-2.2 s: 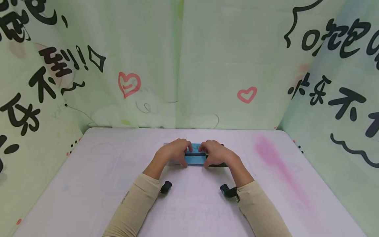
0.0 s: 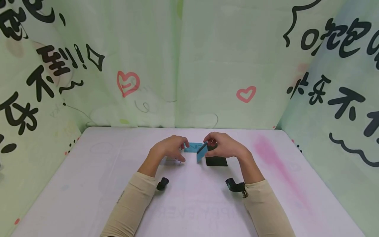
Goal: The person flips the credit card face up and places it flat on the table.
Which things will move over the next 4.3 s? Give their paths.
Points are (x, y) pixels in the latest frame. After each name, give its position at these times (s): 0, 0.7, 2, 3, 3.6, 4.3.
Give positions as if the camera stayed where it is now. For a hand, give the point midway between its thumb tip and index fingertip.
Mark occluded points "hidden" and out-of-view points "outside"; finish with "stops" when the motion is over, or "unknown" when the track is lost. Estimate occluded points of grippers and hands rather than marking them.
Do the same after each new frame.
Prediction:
right hand: (209, 149) (209, 148) (208, 149) (204, 153) stops

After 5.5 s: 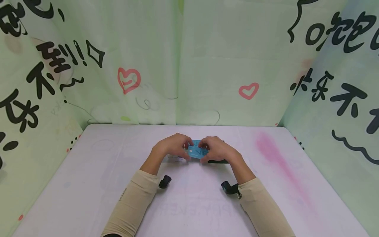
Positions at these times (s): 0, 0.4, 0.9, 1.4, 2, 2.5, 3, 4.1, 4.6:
right hand: (204, 154) (205, 154) (206, 154) (207, 155) (207, 156) (207, 156) (208, 157) (213, 149) (215, 147)

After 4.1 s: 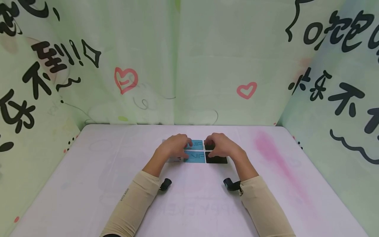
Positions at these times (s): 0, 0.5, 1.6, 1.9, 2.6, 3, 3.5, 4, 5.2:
left hand: (195, 151) (199, 148) (211, 143) (213, 142) stops
right hand: (211, 149) (213, 147) (222, 143) (223, 143) stops

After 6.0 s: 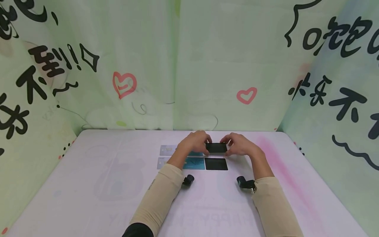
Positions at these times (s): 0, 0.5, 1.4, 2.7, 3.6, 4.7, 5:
black credit card: (216, 147) (217, 146) (220, 145) (224, 144) (222, 145) stops
right hand: (226, 148) (227, 146) (229, 143) (230, 139) (226, 141) (224, 147) (224, 147)

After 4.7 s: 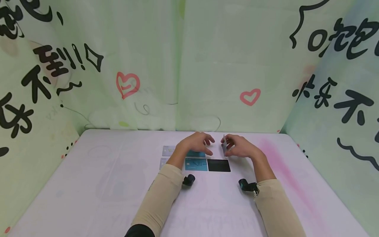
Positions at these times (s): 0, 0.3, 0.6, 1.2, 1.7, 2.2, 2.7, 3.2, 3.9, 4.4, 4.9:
black credit card: (224, 146) (224, 146) (224, 147) (222, 147) (220, 148) (220, 148) (219, 148) (218, 149) stops

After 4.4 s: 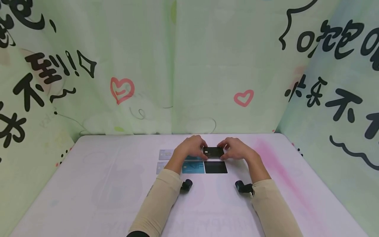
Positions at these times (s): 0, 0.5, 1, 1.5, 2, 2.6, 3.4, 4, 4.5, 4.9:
left hand: (212, 152) (212, 152) (212, 152) (212, 152) (212, 152) (213, 151) (217, 156) (216, 162) stops
right hand: (223, 152) (223, 152) (224, 151) (223, 151) (223, 151) (224, 151) (224, 154) (228, 162) (227, 165) (227, 165)

